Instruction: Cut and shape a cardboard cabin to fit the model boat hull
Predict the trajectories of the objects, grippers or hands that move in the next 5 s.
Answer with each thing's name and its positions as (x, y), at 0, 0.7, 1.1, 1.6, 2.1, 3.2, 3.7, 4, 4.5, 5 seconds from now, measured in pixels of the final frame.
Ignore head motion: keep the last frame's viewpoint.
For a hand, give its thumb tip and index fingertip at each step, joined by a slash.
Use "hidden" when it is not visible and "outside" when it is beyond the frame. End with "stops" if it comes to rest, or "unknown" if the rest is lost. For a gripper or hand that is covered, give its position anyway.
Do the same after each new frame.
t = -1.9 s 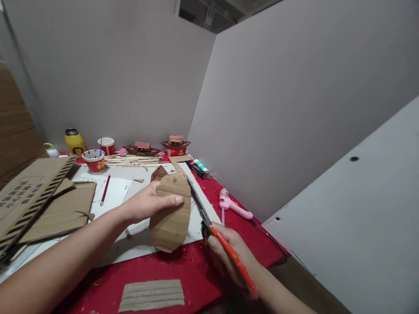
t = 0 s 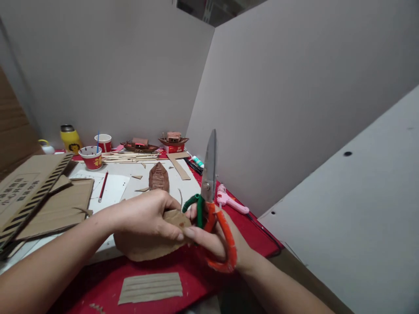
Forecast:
oval cardboard cabin piece: (152, 240) (171, 173) (154, 157) (159, 161) (161, 163) (169, 172) (168, 180) (165, 182) (170, 189) (177, 200)
orange and green scissors: (208, 205) (230, 188) (215, 213) (206, 222) (207, 223) (208, 223) (207, 223) (204, 227) (206, 225) (211, 227)
left hand: (184, 237)/(171, 230) (184, 178)/(186, 177) (169, 166)/(167, 149) (173, 172)/(172, 153) (175, 173)/(175, 156) (181, 178)/(181, 167) (177, 176)/(177, 165) (172, 166)/(170, 156) (177, 174)/(175, 166) (180, 175)/(181, 169)
right hand: (187, 229)/(189, 218) (194, 193)/(205, 194) (214, 221)/(199, 215) (207, 238)/(198, 234) (206, 237)/(207, 240) (202, 232)/(210, 244) (203, 233)/(211, 246) (201, 236)/(205, 246) (201, 232)/(208, 244) (207, 236)/(210, 247)

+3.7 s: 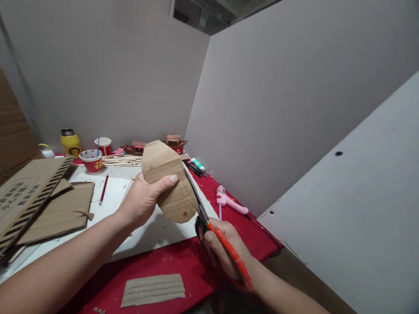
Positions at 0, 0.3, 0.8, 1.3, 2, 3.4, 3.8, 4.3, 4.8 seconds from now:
oval cardboard cabin piece: (169, 181) (165, 183) (171, 190) (177, 201) (178, 221) (173, 233) (168, 238) (165, 240) (167, 200)
orange and green scissors: (207, 223) (204, 227) (206, 225) (211, 227) (218, 220) (223, 243) (225, 245) (223, 246) (199, 187)
left hand: (178, 177)/(177, 167) (173, 168)/(170, 159) (177, 175)/(175, 168) (181, 176)/(181, 171) (189, 193)/(189, 192) (193, 214)/(185, 224) (191, 223)/(179, 236) (191, 232)/(173, 241) (163, 177)/(163, 175)
right hand: (203, 232)/(211, 246) (202, 236)/(206, 246) (202, 232)/(208, 244) (208, 235)/(211, 247) (215, 228)/(220, 240) (219, 264)/(233, 258) (219, 265)/(238, 258) (217, 265)/(239, 261) (200, 191)/(207, 194)

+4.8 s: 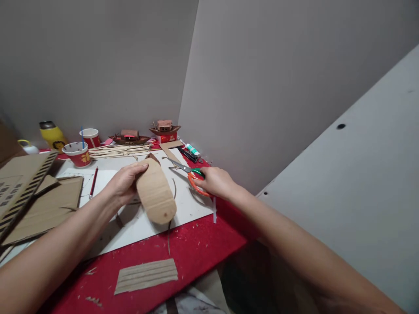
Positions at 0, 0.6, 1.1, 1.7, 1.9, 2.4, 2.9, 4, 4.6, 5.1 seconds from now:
oval cardboard cabin piece: (156, 190) (150, 165) (149, 159) (155, 161) (155, 160) (156, 164) (157, 168) (156, 172) (162, 208) (160, 214)
orange and green scissors: (191, 174) (182, 169) stops
brown model boat hull: (151, 158) (151, 158) (151, 158) (151, 158) (151, 158) (151, 158) (144, 176) (146, 179) (155, 211) (162, 220)
left hand: (150, 167)/(150, 165) (132, 161)/(126, 156) (141, 159)/(146, 147) (156, 150)/(157, 149) (157, 146)/(157, 148) (157, 151)/(155, 154) (157, 156)/(158, 157) (152, 162)/(151, 155) (145, 205)/(154, 192) (147, 209)/(156, 207)
right hand: (193, 178)/(200, 181) (165, 173)/(167, 157) (161, 163)/(159, 161) (161, 162)/(156, 153) (160, 161)/(155, 150) (160, 166)/(156, 157) (161, 170)/(157, 161) (161, 177)/(161, 173) (168, 203)/(167, 202) (168, 207)/(168, 209)

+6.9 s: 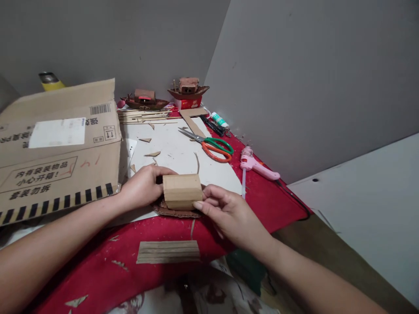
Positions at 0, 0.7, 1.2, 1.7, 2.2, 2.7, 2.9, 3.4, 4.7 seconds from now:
oval cardboard cabin piece: (182, 191) (179, 191) (182, 189) (182, 193) (187, 200) (188, 196) (188, 195) (186, 195) (179, 192)
brown model boat hull: (179, 210) (191, 206) (196, 202) (193, 208) (185, 212) (182, 212) (182, 211) (185, 213) (187, 208)
right hand: (194, 203)/(204, 209) (217, 177)/(204, 168) (202, 177)/(195, 183) (199, 183)/(191, 184) (201, 190)/(197, 194) (197, 187)/(196, 192) (196, 188)/(193, 191) (195, 188)/(195, 191) (194, 185)/(179, 180)

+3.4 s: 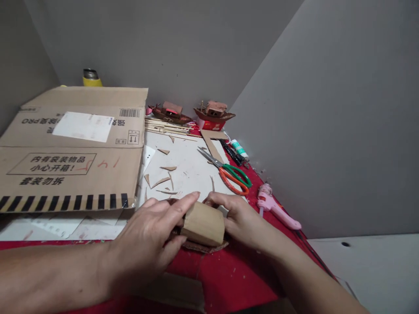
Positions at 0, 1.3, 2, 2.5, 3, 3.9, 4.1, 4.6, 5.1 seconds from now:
oval cardboard cabin piece: (204, 223) (196, 217) (197, 217) (193, 213) (194, 214) (196, 220) (195, 220) (200, 220) (196, 223)
brown model boat hull: (200, 245) (197, 237) (193, 236) (184, 230) (185, 232) (190, 238) (189, 238) (201, 242) (216, 239)
large flattened printed cardboard box: (75, 147) (75, 147) (75, 147) (0, 137) outside (26, 132) stops
left hand: (180, 232)/(199, 196) (175, 227)/(195, 217) (170, 216)/(182, 210) (122, 123)/(141, 82) unknown
right hand: (212, 216)/(212, 220) (210, 212)/(195, 202) (209, 210)/(201, 212) (210, 211)/(202, 214) (210, 212)/(201, 214) (213, 215)/(207, 220) (213, 216)/(206, 217) (211, 215)/(204, 217) (207, 216)/(198, 214)

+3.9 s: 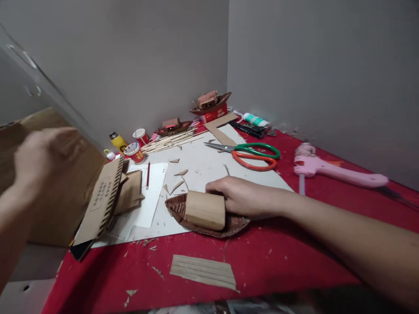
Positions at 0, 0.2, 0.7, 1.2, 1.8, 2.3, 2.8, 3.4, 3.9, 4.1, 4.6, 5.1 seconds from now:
brown model boat hull: (206, 227) (207, 228) (214, 228) (231, 224) (183, 203) (180, 199) (183, 199) (185, 207) (187, 214) (205, 225) (205, 225) (200, 226)
left hand: (86, 145)/(82, 138) (171, 206)/(171, 200) (196, 210)/(185, 198) (191, 213)/(188, 205) (190, 220)/(196, 192) (202, 224)/(208, 206) (201, 224)/(208, 206) (191, 218)/(200, 195) (170, 196)/(180, 183) (168, 194)/(176, 181) (164, 184)/(165, 175) (178, 229)/(169, 189)
right hand: (222, 203)/(216, 208) (223, 204)/(215, 206) (222, 203)/(215, 207) (219, 205)/(211, 206) (213, 204)/(197, 202) (213, 204)/(197, 201) (212, 203)/(195, 199) (212, 203)/(195, 200) (218, 207)/(200, 193) (230, 202)/(205, 184) (226, 205)/(209, 184) (208, 248)/(187, 191)

